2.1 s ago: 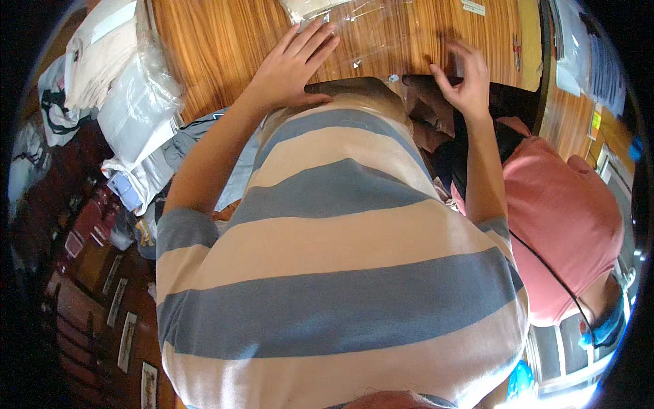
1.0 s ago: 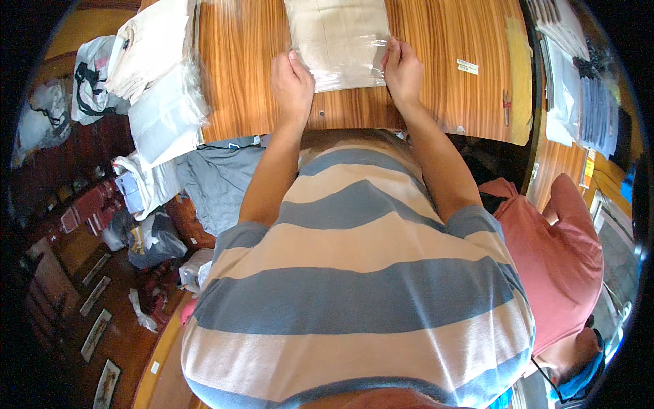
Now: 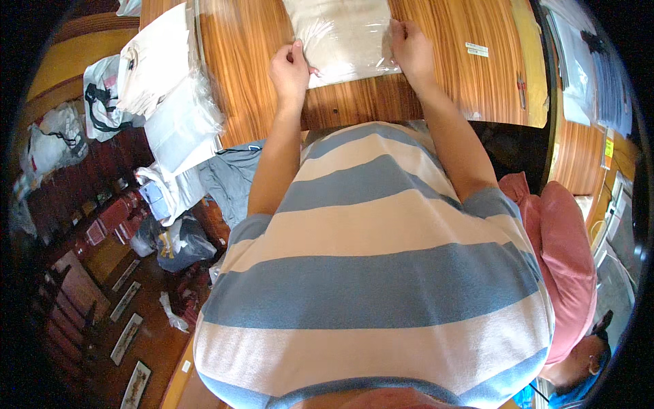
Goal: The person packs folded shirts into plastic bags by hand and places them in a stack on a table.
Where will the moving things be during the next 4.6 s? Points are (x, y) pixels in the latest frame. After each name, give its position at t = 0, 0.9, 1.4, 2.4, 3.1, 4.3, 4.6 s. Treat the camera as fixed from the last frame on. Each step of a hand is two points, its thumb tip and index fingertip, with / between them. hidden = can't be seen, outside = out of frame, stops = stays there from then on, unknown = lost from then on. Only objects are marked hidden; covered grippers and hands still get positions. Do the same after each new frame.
cream shirt packed in clear plastic: (341, 36) (340, 21) (352, 29) (353, 22) (352, 33) (362, 20) (363, 23)
left hand: (300, 42)/(304, 54) (347, 56)/(342, 27) (346, 42)/(339, 9) (365, 32)/(352, 1) (313, 11)/outside (352, 17)/outside (359, 30)/(351, 2)
right hand: (394, 21)/(399, 30) (360, 44)/(369, 15) (373, 45)/(377, 22) (351, 23)/outside (415, 29)/(437, 24) (363, 23)/outside (359, 28)/outside

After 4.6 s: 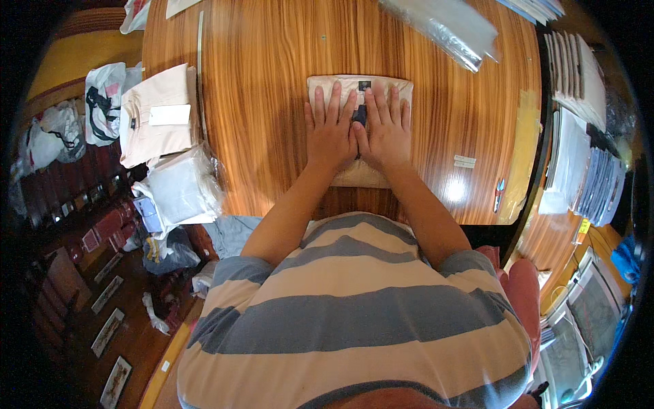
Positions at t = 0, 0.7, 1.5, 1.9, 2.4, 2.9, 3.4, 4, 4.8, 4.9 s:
cream shirt packed in clear plastic: (360, 130) (357, 145) outside outside outside outside outside outside hidden hidden
folded cream shirt with tag: (159, 115) (159, 115) (159, 115) (159, 115) (159, 115) (159, 115) (159, 115) (161, 118) (296, 149) (313, 158)
left hand: (356, 124)/(354, 93) (314, 160)/(313, 155) outside outside outside/(202, 1) (297, 92)/(299, 102) (245, 120)/(253, 116) (244, 104)/(248, 86) (255, 141)/(274, 122) (280, 153)/(285, 131)
right hand: (356, 124)/(371, 90) (400, 150)/(406, 142) (304, 51)/(305, 30) (303, 63)/(300, 41) (302, 60)/(300, 38) (286, 47)/(290, 35) (196, 89)/(209, 81) (187, 104)/(200, 76) (363, 151)/(375, 118) (374, 161)/(386, 128)

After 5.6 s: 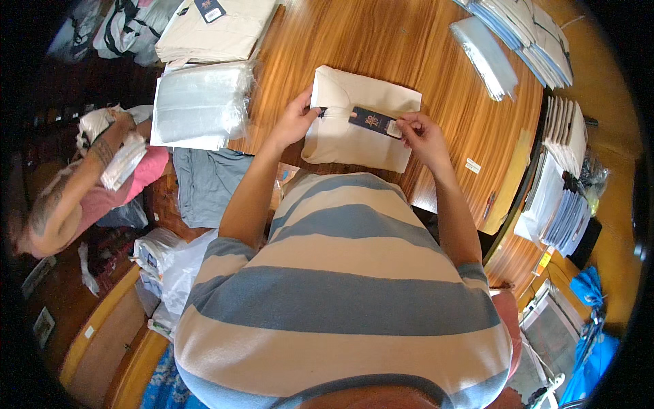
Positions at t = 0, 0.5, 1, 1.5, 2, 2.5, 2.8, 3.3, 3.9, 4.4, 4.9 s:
folded cream shirt with tag: (362, 121) (369, 116) (384, 118) (385, 115) (386, 117) (387, 112) (386, 109) (385, 110) (393, 114) stops
clear plastic bag: hidden hidden hidden hidden hidden hidden hidden hidden (476, 50) (461, 55) (445, 84)
left hand: (320, 109)/(320, 84) (331, 152)/(326, 135) (322, 147)/(330, 134) (330, 134)/(329, 133) (332, 148)/(332, 135) (336, 143)/(335, 138) (340, 141)/(338, 142) (343, 145)/(327, 144) (387, 101)/(382, 94) (442, 21)/(467, 40) (442, 55)/(455, 40)
right hand: (399, 126)/(403, 121) (413, 99)/(430, 91) (392, 183)/(400, 174) (406, 166)/(409, 166) (397, 179)/(410, 170) (404, 170)/(407, 170) (408, 161)/(411, 160) (431, 144)/(434, 147) (507, 54)/(507, 58) (486, 97)/(488, 86) (474, 113)/(467, 105)

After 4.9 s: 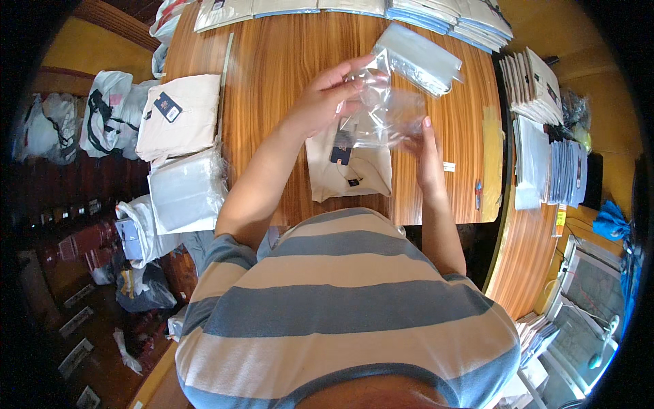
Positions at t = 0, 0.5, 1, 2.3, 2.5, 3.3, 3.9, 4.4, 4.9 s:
clear plastic bag: (380, 107) (352, 100) (378, 35) (344, 76) (345, 75) (346, 82) stops
left hand: (363, 84)/(373, 62) (321, 79)/(299, 62) (326, 36)/(291, 6) (314, 105)/(311, 103) (312, 108)/(311, 109) (315, 120)/(313, 120) stops
right hand: (418, 121)/(412, 115) (393, 91)/(392, 99) (468, 42)/(469, 36) (379, 105)/(384, 104) (381, 102)/(388, 99) (386, 109)/(392, 104) (389, 105)/(396, 103) (388, 109)/(399, 104) (390, 116)/(398, 116)

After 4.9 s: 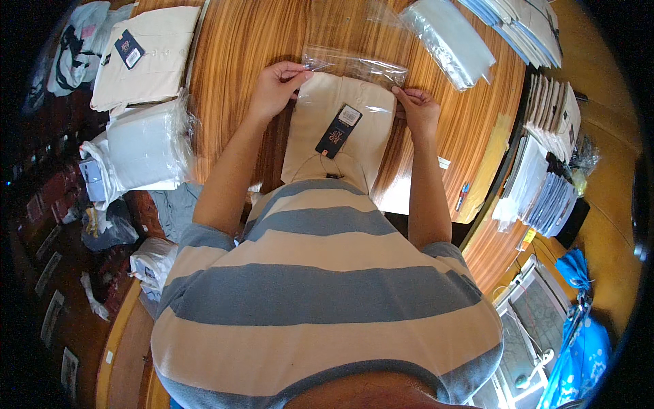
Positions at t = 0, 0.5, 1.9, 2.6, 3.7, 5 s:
folded cream shirt with tag: (338, 131) (335, 135) (329, 114) (299, 127) (313, 203) (331, 115)
clear plastic bag: (355, 43) (347, 67) (320, 90) (307, 110) (340, 130) (318, 95)
left hand: (307, 73)/(307, 70) (298, 102)/(297, 93) (341, 142)/(339, 137) (300, 189)/(314, 142) (300, 94)/(269, 56) (373, 139)/(388, 124)
right hand: (396, 88)/(404, 90) (387, 121)/(399, 115) (377, 138)/(371, 142) (339, 134)/(343, 133) (377, 135)/(373, 127) (389, 146)/(392, 141)

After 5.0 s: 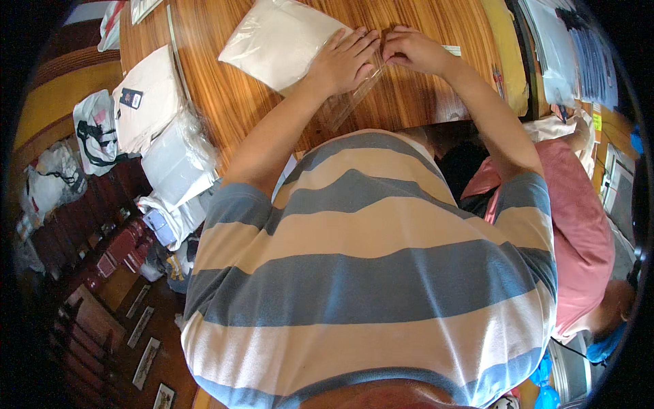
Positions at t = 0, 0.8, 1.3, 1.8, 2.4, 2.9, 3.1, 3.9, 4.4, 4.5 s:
folded cream shirt with tag: (286, 43) (287, 31) (292, 30) (293, 30) (292, 32) (295, 35) (294, 35) (303, 40) (304, 49) (306, 49)
clear plastic bag: (298, 51) (298, 39) (301, 38) (300, 38) (298, 39) (300, 42) (301, 43) (310, 51) (310, 62) (312, 60)
left hand: (372, 63)/(377, 43) (360, 54)/(373, 36) (369, 75)/(384, 58) (361, 77)/(386, 59) (365, 79)/(385, 63) (369, 78)/(388, 60) (371, 77)/(389, 61) (372, 77)/(391, 59) (342, 114)/(348, 89) (324, 128)/(328, 100)
right hand: (392, 62)/(391, 56) (376, 80)/(377, 66) (392, 103)/(385, 93) (366, 103)/(364, 95) (346, 120)/(347, 113) (354, 115)/(352, 106) (360, 125)/(356, 116) (353, 140)/(346, 131) (377, 131)/(369, 99) (390, 131)/(371, 93)

